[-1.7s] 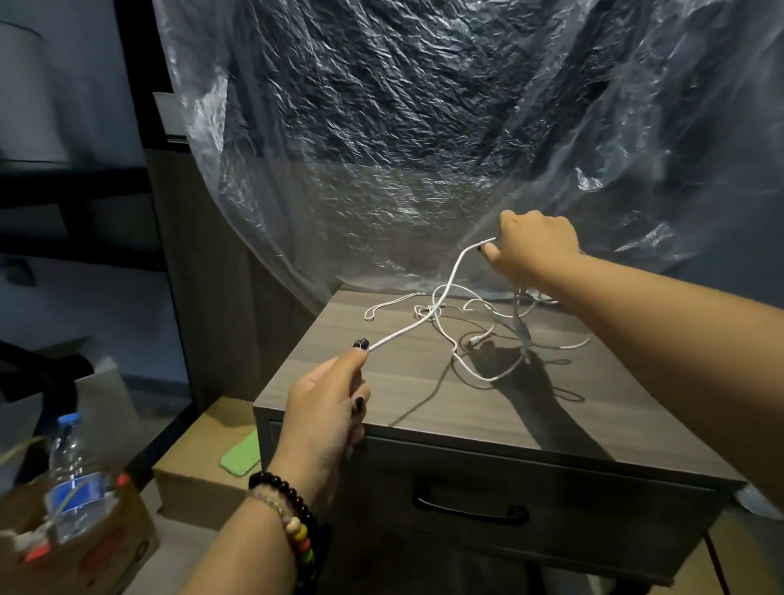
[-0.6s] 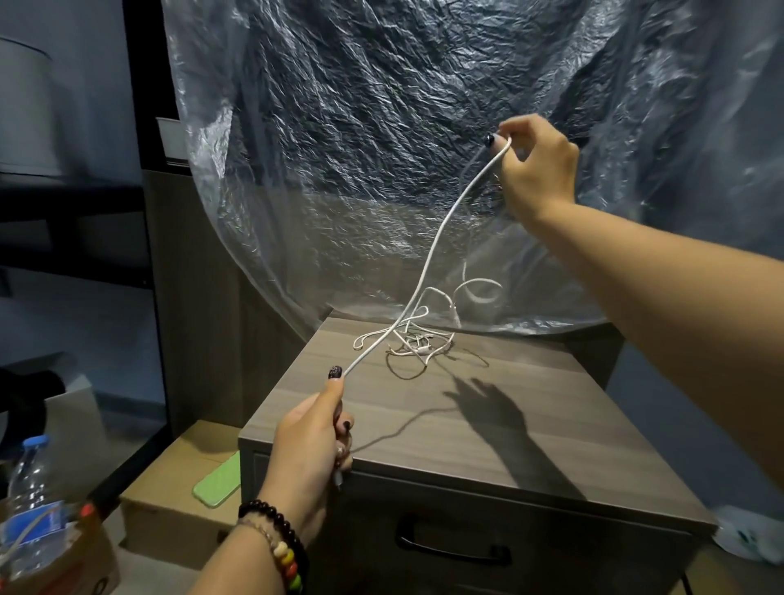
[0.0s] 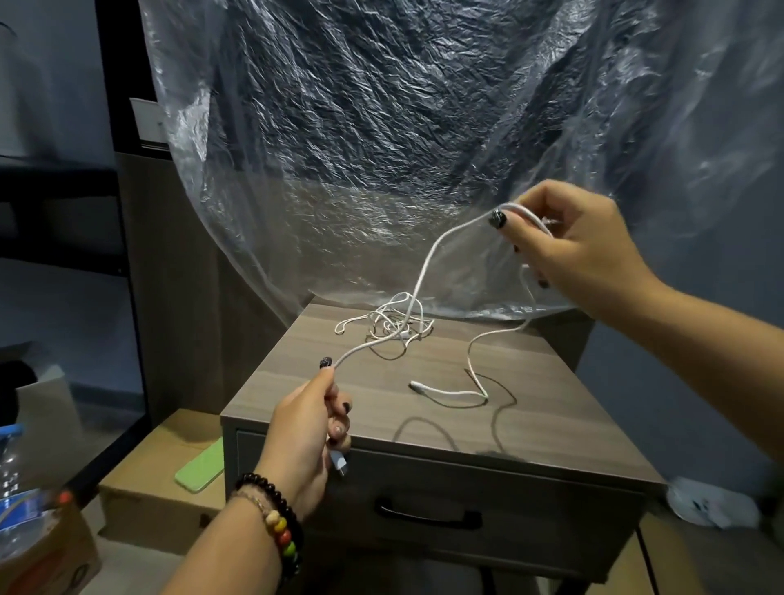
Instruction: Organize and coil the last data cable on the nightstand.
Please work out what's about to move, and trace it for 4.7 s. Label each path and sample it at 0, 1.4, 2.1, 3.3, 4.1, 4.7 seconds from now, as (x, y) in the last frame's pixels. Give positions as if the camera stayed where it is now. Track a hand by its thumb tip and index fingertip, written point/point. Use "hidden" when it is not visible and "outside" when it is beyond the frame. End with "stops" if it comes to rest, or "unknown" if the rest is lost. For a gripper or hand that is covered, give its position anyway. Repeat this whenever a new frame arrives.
thick white data cable: (472, 222) (497, 477) (464, 494) (436, 581) outside (525, 589)
left hand: (332, 365)/(343, 391) (424, 446)/(481, 499) (426, 454)/(447, 448) (363, 431)/(381, 449) (453, 491)/(487, 578) (532, 542)/outside
right hand: (495, 216)/(508, 227) (497, 518)/(497, 519) (491, 554)/(462, 582) (497, 592)/outside (523, 588)/(496, 573) (556, 582)/(546, 574)

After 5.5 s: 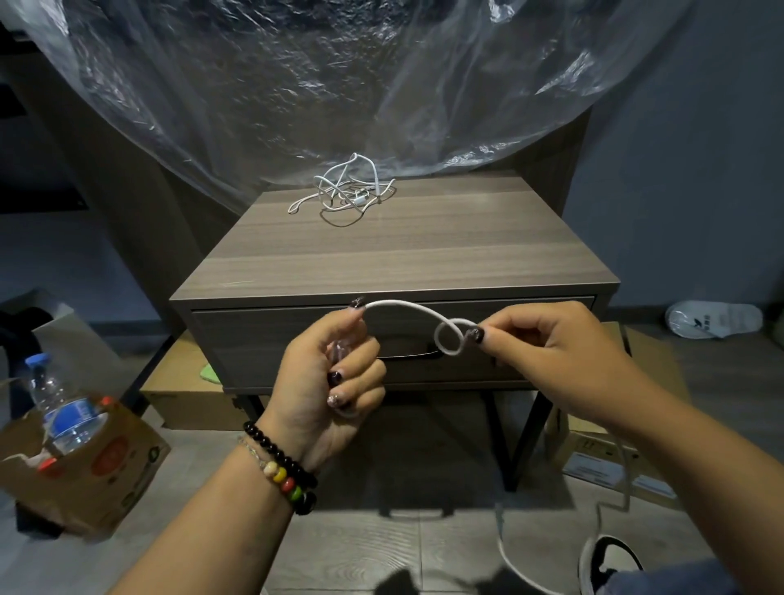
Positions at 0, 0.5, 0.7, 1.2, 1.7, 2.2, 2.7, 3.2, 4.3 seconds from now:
thick white data cable: (416, 308) (420, 309) (412, 312) (407, 352) (355, 349) (351, 377) (336, 368) (351, 365) (407, 384)
left hand: (361, 304)/(342, 346) (374, 316)/(396, 346) (373, 313)/(390, 334) (417, 347)/(456, 343) (341, 295)/(369, 317) (309, 278)/(334, 309) (311, 279)/(335, 308) (316, 278)/(344, 309) (405, 341)/(411, 384)
right hand: (475, 330)/(467, 347) (478, 324)/(458, 326) (455, 340)/(441, 350) (448, 376)/(434, 398) (434, 371)/(419, 407) (420, 405)/(422, 432) (388, 478)/(353, 431) (377, 478)/(349, 447) (469, 371)/(454, 361)

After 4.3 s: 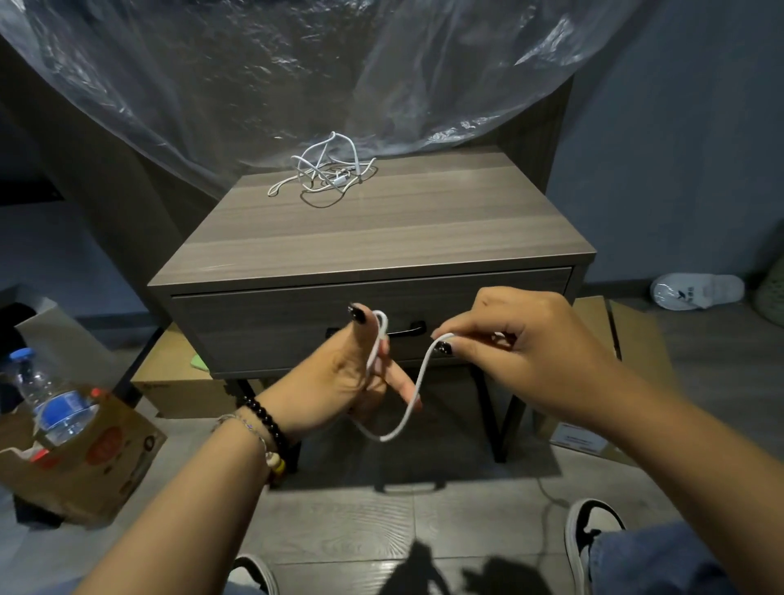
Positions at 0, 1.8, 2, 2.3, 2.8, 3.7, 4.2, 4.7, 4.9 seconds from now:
thick white data cable: (382, 356) (429, 408) (421, 429) (447, 387) (327, 284) (365, 316) (318, 295) (307, 315) (287, 320)
left hand: (372, 310)/(388, 357) (419, 359)/(448, 393) (415, 439)/(442, 462) (459, 402)/(456, 436) (345, 306)/(332, 319) (367, 293)/(384, 347) (323, 277)/(347, 300) (297, 283)/(310, 292) (282, 284)/(282, 293)
right hand: (443, 341)/(430, 333) (446, 354)/(444, 353) (444, 369)/(437, 371) (457, 367)/(450, 365) (502, 297)/(480, 318) (423, 362)/(400, 341) (416, 373)/(407, 372) (388, 404)/(354, 392) (409, 397)/(379, 405)

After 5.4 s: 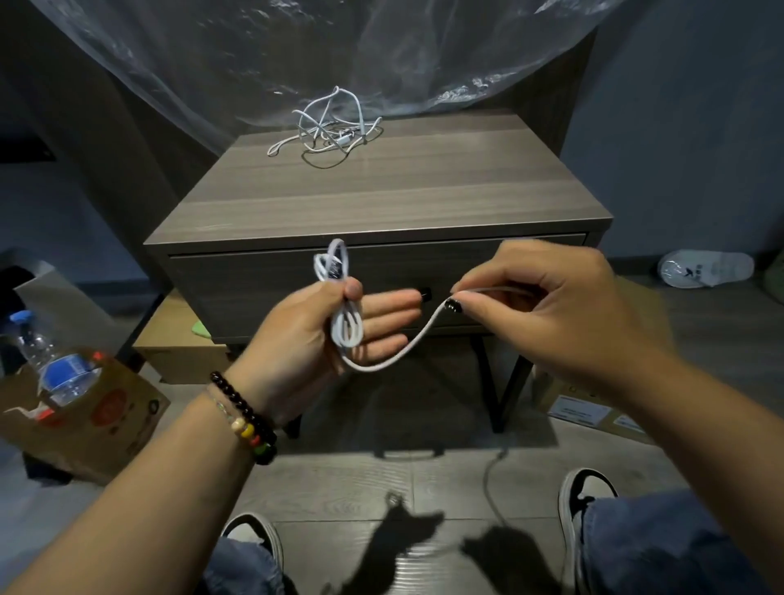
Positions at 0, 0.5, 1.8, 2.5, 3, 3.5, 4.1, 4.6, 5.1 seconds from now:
thick white data cable: (342, 307) (402, 343) (422, 356) (375, 310) (379, 325) (355, 288) (331, 303) (309, 293) (343, 307)
left hand: (364, 282)/(370, 296) (413, 313)/(441, 334) (418, 371)/(399, 395) (376, 309)/(383, 344) (394, 284)/(405, 336) (354, 272)/(379, 293) (314, 266)/(344, 265) (303, 256)/(323, 254) (352, 271)/(370, 291)
right hand: (455, 293)/(452, 292) (474, 276)/(470, 274) (487, 294)/(480, 318) (424, 347)/(376, 311) (436, 343)/(383, 310) (420, 366)/(377, 346) (402, 405)/(372, 421) (419, 393)/(406, 419) (444, 333)/(449, 336)

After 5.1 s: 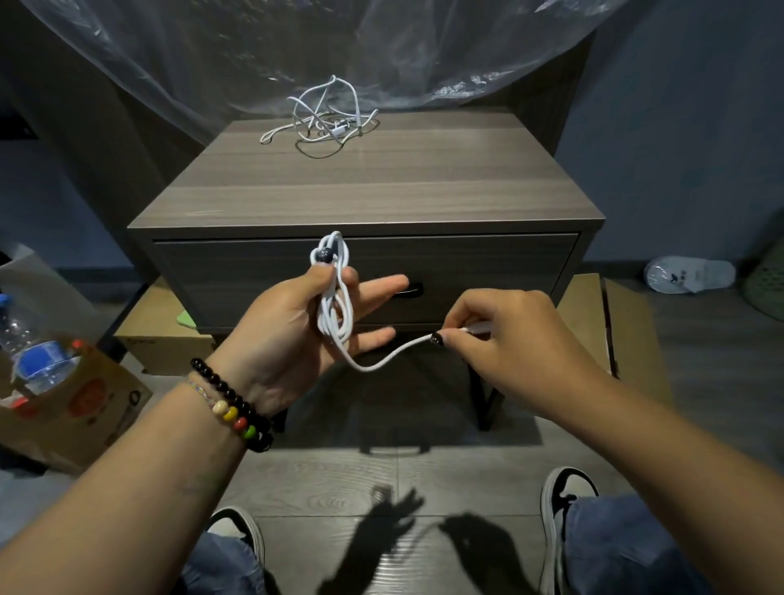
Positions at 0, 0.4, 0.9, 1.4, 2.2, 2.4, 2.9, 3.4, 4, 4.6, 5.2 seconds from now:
thick white data cable: (333, 298) (373, 342) (383, 346) (415, 320) (422, 329) (408, 296) (384, 302) (374, 308) (270, 222) (230, 209) (220, 185)
thin white tie cord: hidden hidden hidden hidden hidden hidden hidden hidden (288, 102) (319, 118) (332, 131)
left hand: (344, 262)/(362, 282) (391, 316)/(405, 347) (399, 311)/(434, 339) (427, 319)/(421, 358) (428, 344)/(411, 363) (418, 307)/(408, 345) (381, 271)/(408, 330) (382, 277)/(414, 324) (264, 196)/(316, 201) (214, 181)/(255, 176) (206, 160)/(217, 107)
right hand: (435, 328)/(440, 332) (444, 299)/(449, 298) (440, 305)/(441, 299) (457, 313)/(466, 302) (460, 282)/(455, 270) (448, 281)/(444, 266) (440, 334)/(400, 274) (460, 323)/(428, 273) (381, 178)/(348, 169) (338, 117)/(329, 107) (354, 138)/(342, 139)

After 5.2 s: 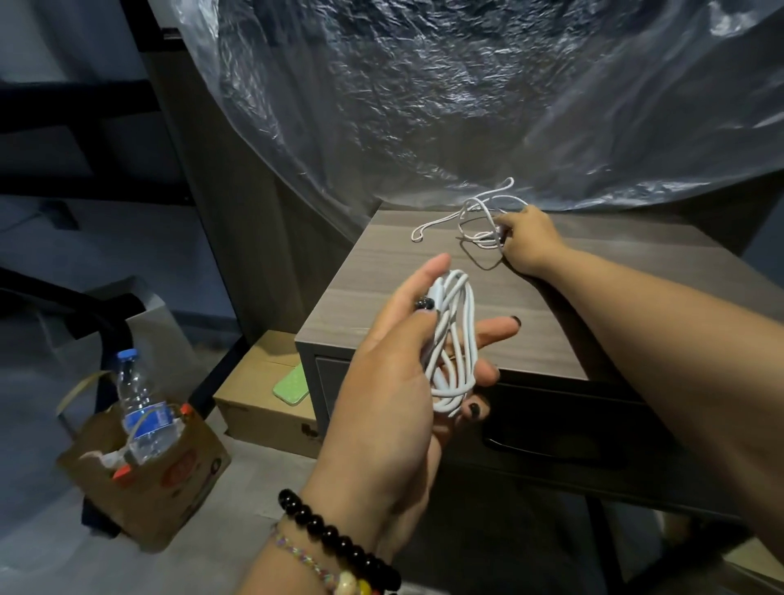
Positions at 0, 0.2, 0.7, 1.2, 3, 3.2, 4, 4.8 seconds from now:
thick white data cable: (451, 342) (447, 350) (443, 347) (466, 340) hidden (738, 562) (694, 543) (681, 525)
thin white tie cord: (492, 236) (491, 234) (498, 226) (522, 218) outside outside outside outside
thin white tangled cord: (474, 213) (475, 212) (470, 211) (477, 216) (621, 255) stops
left hand: (437, 310)/(466, 252) (439, 308)/(483, 270) (441, 296)/(447, 239) (470, 311)/(505, 307) unknown
right hand: (511, 243)/(493, 240) (498, 236)/(499, 236) (499, 211)/(513, 204) (544, 214)/(537, 218) outside outside outside outside/(748, 489)

